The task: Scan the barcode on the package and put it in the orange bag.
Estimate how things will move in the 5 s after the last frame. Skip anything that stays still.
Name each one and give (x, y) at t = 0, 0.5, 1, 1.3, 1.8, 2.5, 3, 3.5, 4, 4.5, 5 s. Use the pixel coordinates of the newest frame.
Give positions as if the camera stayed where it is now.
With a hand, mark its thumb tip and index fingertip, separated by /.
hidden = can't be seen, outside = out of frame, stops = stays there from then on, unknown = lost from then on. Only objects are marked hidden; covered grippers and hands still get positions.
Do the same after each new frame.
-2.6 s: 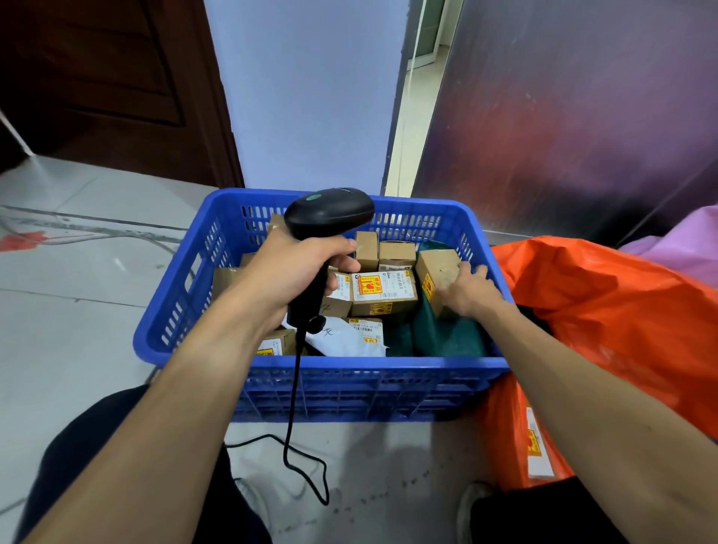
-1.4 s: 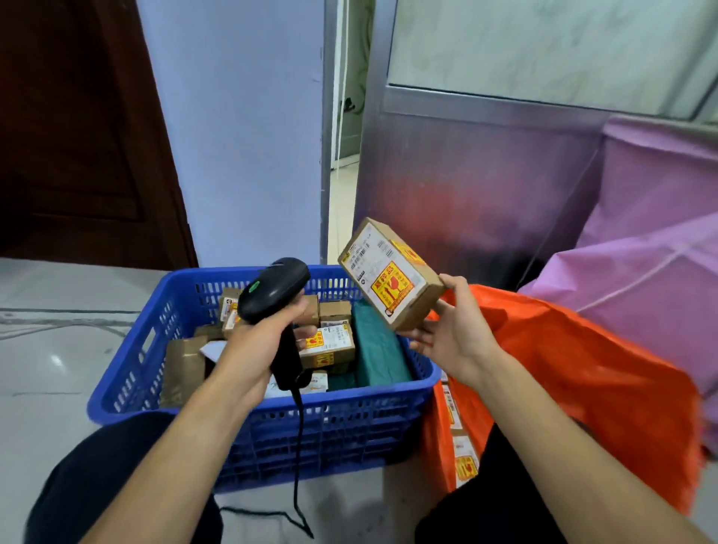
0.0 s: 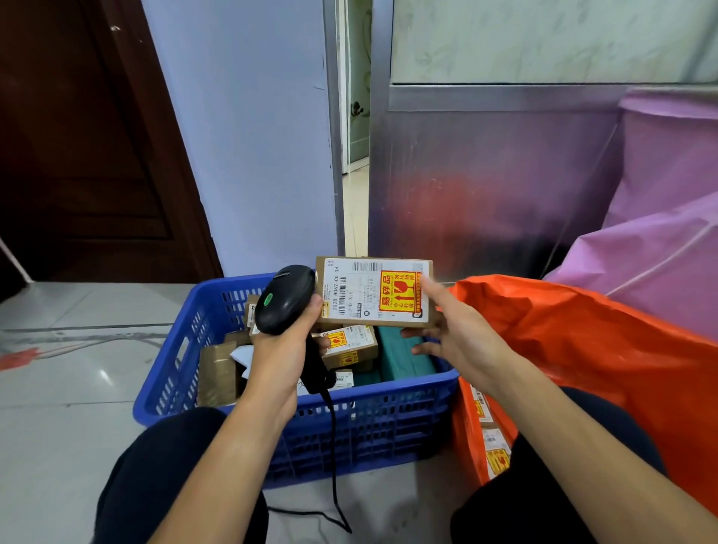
black handheld barcode scanner: (292, 314) (293, 315) (289, 314) (299, 324) (309, 323) (309, 319) (300, 307) (304, 314) (317, 320) (319, 321) (325, 319)
cardboard box with fragile stickers: (375, 292) (389, 291) (370, 281) (354, 297) (364, 293) (378, 306) (410, 294) (424, 282) (429, 279) (428, 279) (437, 276)
left hand: (319, 295)/(317, 296) (322, 298)/(321, 307) (317, 294)/(317, 301) (328, 303)/(334, 303) (345, 315)/(345, 313) (343, 318)/(343, 319) (333, 307)/(330, 317) (344, 311)/(325, 336) (357, 322)/(336, 345) (358, 322)/(342, 343) (360, 321)/(353, 335)
right hand: (420, 278)/(399, 295) (420, 284)/(419, 293) (389, 305)/(393, 305) (358, 332)/(362, 324) (361, 330)/(360, 326) (368, 327)/(365, 323) (397, 323)/(417, 302) (410, 314)/(437, 295) (415, 310)/(442, 291) (414, 310)/(441, 291) (421, 309)/(449, 292)

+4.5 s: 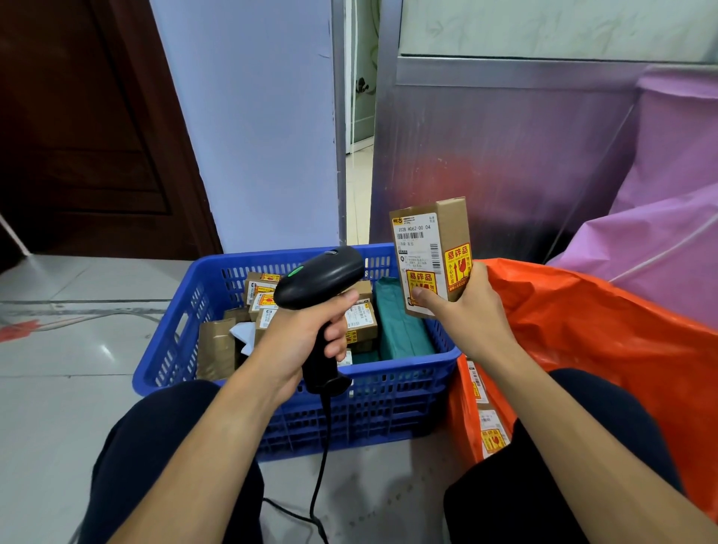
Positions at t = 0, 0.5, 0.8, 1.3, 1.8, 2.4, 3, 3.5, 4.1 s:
black handheld barcode scanner: (320, 294) (326, 293) (342, 301) (393, 328) (397, 328) (398, 330) (359, 286) (283, 274) (231, 278)
cardboard box with fragile stickers: (432, 257) (441, 254) (486, 232) (514, 304) (482, 366) (467, 343) stops
left hand: (360, 296)/(344, 317) (362, 296)/(355, 310) (376, 308)/(369, 321) (419, 331)/(420, 344) (422, 326)/(418, 343) (422, 329)/(418, 346) (380, 299)/(380, 298) (304, 274)/(301, 283) (250, 281)/(252, 282)
right hand: (417, 288)/(445, 269) (423, 287)/(453, 271) (461, 264)/(507, 253) (506, 314)/(542, 324) (487, 356)/(508, 382) (496, 364)/(491, 369) (513, 256)/(513, 265) (443, 275)/(448, 288) (343, 294)/(353, 304)

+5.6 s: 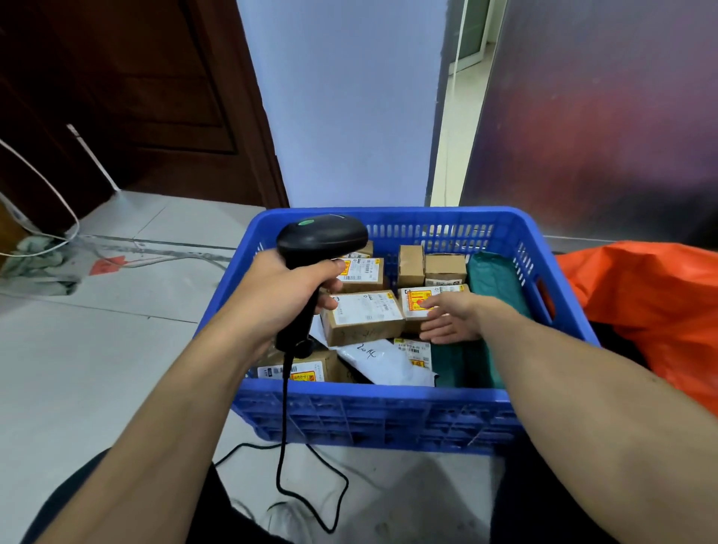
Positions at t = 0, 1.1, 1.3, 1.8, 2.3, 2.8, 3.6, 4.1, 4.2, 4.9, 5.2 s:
black handheld barcode scanner: (316, 256) (325, 251) (335, 251) (388, 252) (445, 289) (442, 352) (477, 368) (455, 353) (453, 352) (456, 356) (430, 335)
cardboard box with white label and handwriting: (363, 315) (364, 308) (388, 320) (485, 299) (570, 333) (642, 337) (658, 367) (668, 379) (667, 380) (670, 384) (646, 389)
left hand: (338, 262)/(340, 263) (346, 259)/(347, 256) (355, 258)/(356, 258) (410, 267)/(403, 262) (479, 314)/(459, 297) (476, 380)/(462, 361) (509, 396)/(487, 401) (495, 382)/(472, 362) (494, 378)/(470, 363) (498, 381)/(476, 361) (474, 349)/(463, 336)
right hand: (418, 308)/(427, 319) (384, 297)/(399, 311) (406, 290)/(422, 296) (500, 264)/(512, 276) (591, 284)/(598, 283) (663, 255)/(678, 260) (678, 267)/(684, 273) (679, 274)/(687, 277) (677, 276)/(686, 279) (678, 277)/(684, 279) (680, 272)/(660, 289)

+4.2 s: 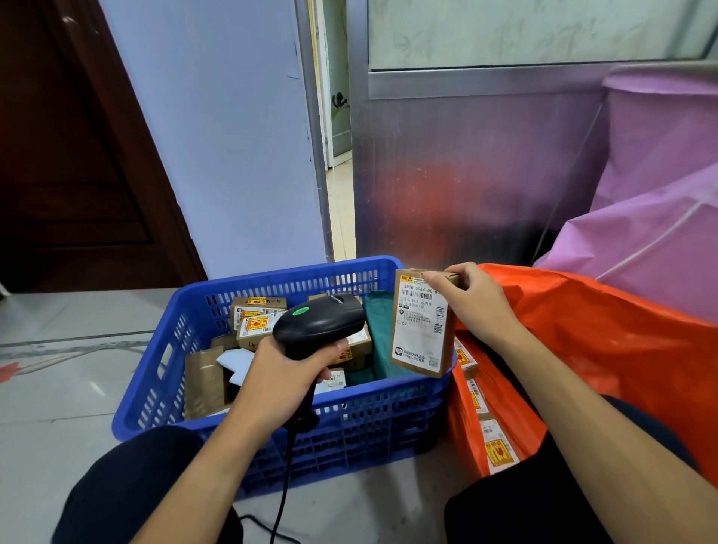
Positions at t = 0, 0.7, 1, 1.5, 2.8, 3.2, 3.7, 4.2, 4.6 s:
black handheld barcode scanner: (316, 334) (318, 336) (302, 328) (313, 333) (328, 330) (336, 339) (343, 346) (347, 349) (334, 350)
cardboard box with white label and handwriting: (423, 322) (424, 324) (412, 328) (386, 328) (426, 250) (506, 298) (506, 385) (482, 406) (480, 391)
left hand: (339, 342)/(330, 341) (341, 342)/(332, 338) (327, 329)/(324, 326) (339, 321)/(339, 330) (355, 317)/(353, 321) (366, 328)/(364, 337) (375, 340)/(370, 346) (383, 350)/(376, 367) (360, 348)/(358, 366)
right hand: (430, 272)/(443, 275) (429, 272)/(442, 275) (426, 269)/(432, 282) (412, 266)/(399, 292) (440, 272)/(439, 274) (524, 295)/(521, 305) (522, 382)/(522, 407) (503, 419)/(490, 425) (495, 410)/(486, 410)

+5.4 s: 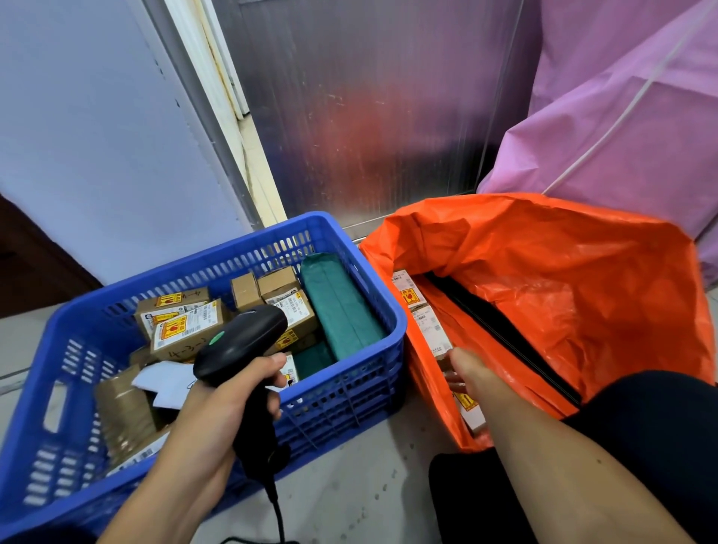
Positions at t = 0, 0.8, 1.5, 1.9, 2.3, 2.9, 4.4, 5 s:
black handheld barcode scanner: (243, 362) (198, 342) (118, 352) (82, 322) (110, 329) (89, 340) (63, 318) (207, 328)
long white plastic mailer: (168, 382) (168, 382) (168, 382) (168, 382) (168, 382) (168, 382) (198, 327) (211, 277)
left hand: (284, 357)/(286, 356) (237, 330)/(239, 334) (163, 339)/(163, 343) (127, 328)/(121, 335) (141, 341)/(132, 350) (121, 347)/(117, 348) (107, 329)/(90, 319) (236, 351)/(209, 307)
right hand: (448, 358)/(439, 360) (449, 217)/(450, 226) (340, 240)/(340, 256) (312, 273)/(320, 284) (274, 323)/(293, 325) (280, 379)/(291, 375) (205, 250)/(209, 260) (210, 231)/(222, 240)

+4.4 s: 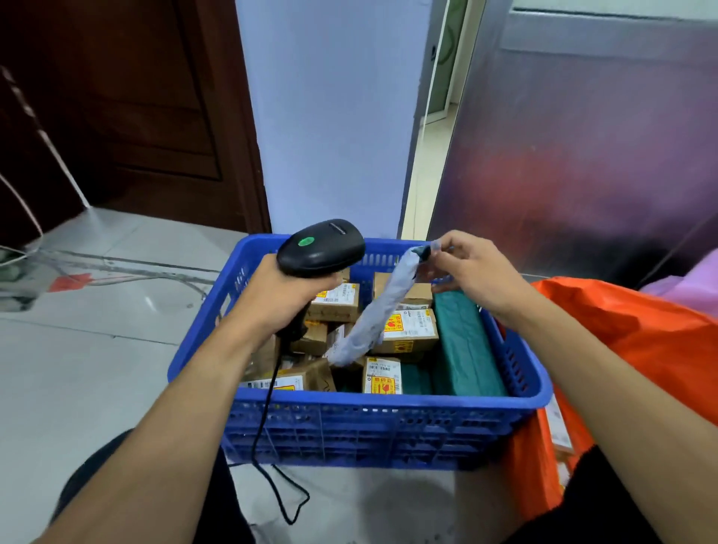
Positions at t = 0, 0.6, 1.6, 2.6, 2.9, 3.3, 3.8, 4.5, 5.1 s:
black handheld barcode scanner: (317, 258) (423, 318) (338, 250) (421, 290) (427, 306) (441, 312) (419, 309) (425, 338) (436, 343)
long white plastic mailer: (379, 307) (525, 279) (503, 273) (584, 275) (583, 311) (606, 341) (639, 350) (669, 322) (658, 302)
left hand: (339, 280)/(333, 267) (439, 349)/(430, 301) (374, 251)/(370, 246) (440, 314)/(439, 300) (451, 329)/(453, 325) (480, 335)/(478, 327) (466, 319)/(463, 312) (475, 373)/(465, 362) (475, 364)/(480, 359)
right hand: (428, 250)/(428, 260) (467, 242)/(467, 252) (486, 306)/(484, 308) (568, 230)/(558, 229) (568, 225)/(551, 222) (563, 226)/(545, 224) (487, 371)/(477, 360) (527, 338)/(519, 319) (533, 332)/(537, 312)

